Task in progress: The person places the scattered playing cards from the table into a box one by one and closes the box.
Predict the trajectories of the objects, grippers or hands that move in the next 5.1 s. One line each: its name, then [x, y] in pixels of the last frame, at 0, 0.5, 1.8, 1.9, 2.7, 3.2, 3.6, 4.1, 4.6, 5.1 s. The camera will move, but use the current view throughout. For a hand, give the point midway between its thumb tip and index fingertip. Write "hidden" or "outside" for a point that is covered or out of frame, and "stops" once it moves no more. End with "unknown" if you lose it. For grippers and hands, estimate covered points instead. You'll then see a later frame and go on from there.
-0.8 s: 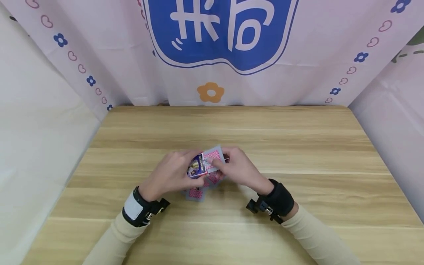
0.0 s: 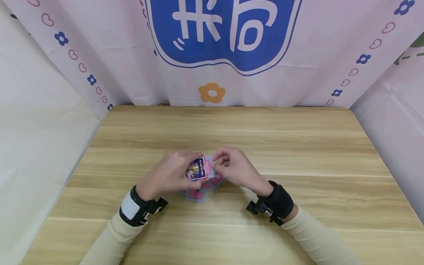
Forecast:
purple playing card box: [196, 170] [199, 171] [191, 164] [191, 164] [196, 167] [197, 167] [195, 166] [196, 168] [198, 169] [190, 162]
pink-backed playing card: [217, 179] [217, 179] [221, 172] [221, 170] [215, 155] [212, 158] [209, 159] [206, 163] [207, 166] hidden
right hand: [208, 164] [204, 167] [218, 171] [217, 167] [209, 154] [203, 162] [215, 154] [209, 161] [202, 167] [203, 167]

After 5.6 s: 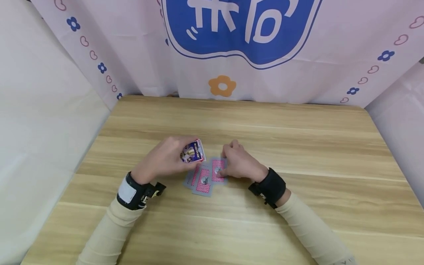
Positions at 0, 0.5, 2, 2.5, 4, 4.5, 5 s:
purple playing card box: [192, 152] [194, 154] [202, 158] [200, 156] [193, 150] [196, 153] [200, 156]
pink-backed playing card: [219, 170] [223, 153] [214, 155] [212, 153] hidden hidden hidden
pink-backed playing card: [204, 180] [204, 180] [204, 180] [204, 180] [218, 179] [223, 156] [223, 145]
left hand: [195, 153] [196, 154] [204, 159] [203, 156] [196, 151] [199, 154] [203, 155]
right hand: [215, 167] [215, 154] [212, 149] [211, 150] [214, 175] [219, 153] [218, 143]

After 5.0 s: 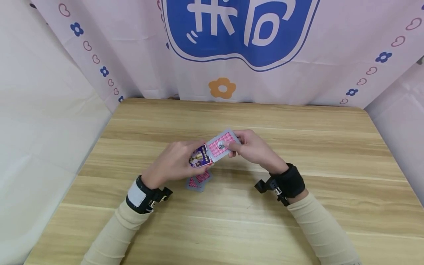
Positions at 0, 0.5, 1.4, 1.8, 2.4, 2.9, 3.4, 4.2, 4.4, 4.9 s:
purple playing card box: [200, 157] [199, 157] [201, 158] [202, 159] [202, 159] [191, 149] [194, 152] [200, 157] stops
pink-backed playing card: [222, 145] [218, 144] [214, 151] [213, 154] [211, 156] hidden hidden hidden hidden hidden
pink-backed playing card: [202, 177] [202, 177] [202, 177] [202, 177] [202, 177] [201, 170] [230, 169] [229, 145] stops
left hand: [203, 156] [202, 156] [204, 159] [205, 160] [204, 160] [194, 151] [196, 152] [204, 157] stops

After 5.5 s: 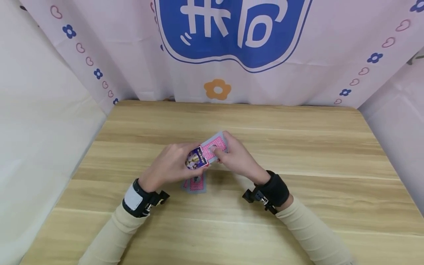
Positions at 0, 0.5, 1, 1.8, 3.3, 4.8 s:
purple playing card box: [196, 159] [197, 160] [197, 159] [197, 160] [190, 151] [196, 159]
pink-backed playing card: [213, 148] [213, 150] [209, 152] [208, 156] hidden hidden
pink-backed playing card: [197, 182] [197, 182] [197, 182] [197, 182] [199, 179] [216, 144]
left hand: [200, 158] [200, 160] [200, 160] [200, 161] [191, 150] [199, 156]
right hand: [207, 146] [204, 150] [208, 148] [209, 153] [199, 175] [210, 144]

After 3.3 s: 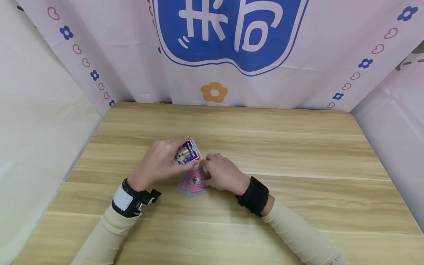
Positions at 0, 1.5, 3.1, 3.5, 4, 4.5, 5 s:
purple playing card box: [187, 152] [194, 160] stops
pink-backed playing card: [196, 180] [214, 145] hidden [205, 154] [205, 154] [204, 157] [203, 158]
left hand: [188, 151] [196, 158] stops
right hand: [196, 177] [208, 145] unknown

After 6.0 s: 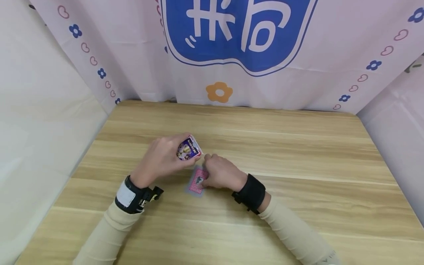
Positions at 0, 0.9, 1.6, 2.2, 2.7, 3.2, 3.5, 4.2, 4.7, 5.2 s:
purple playing card box: [188, 149] [196, 156] [197, 159] [196, 154] [196, 156] [196, 153] [196, 155] [199, 155] stops
pink-backed playing card: [198, 180] [220, 146] [217, 144] [214, 138] [212, 140] [208, 143] [211, 145] [208, 149] [208, 151] [209, 153]
left hand: [189, 148] [198, 155] [200, 156] [199, 152] [199, 152] [198, 151] [198, 152] [200, 152] [200, 154] [202, 156]
right hand: [198, 179] [216, 144] [213, 142] [210, 134] [208, 136] [208, 138] [214, 138] [206, 146] [208, 149] [206, 152]

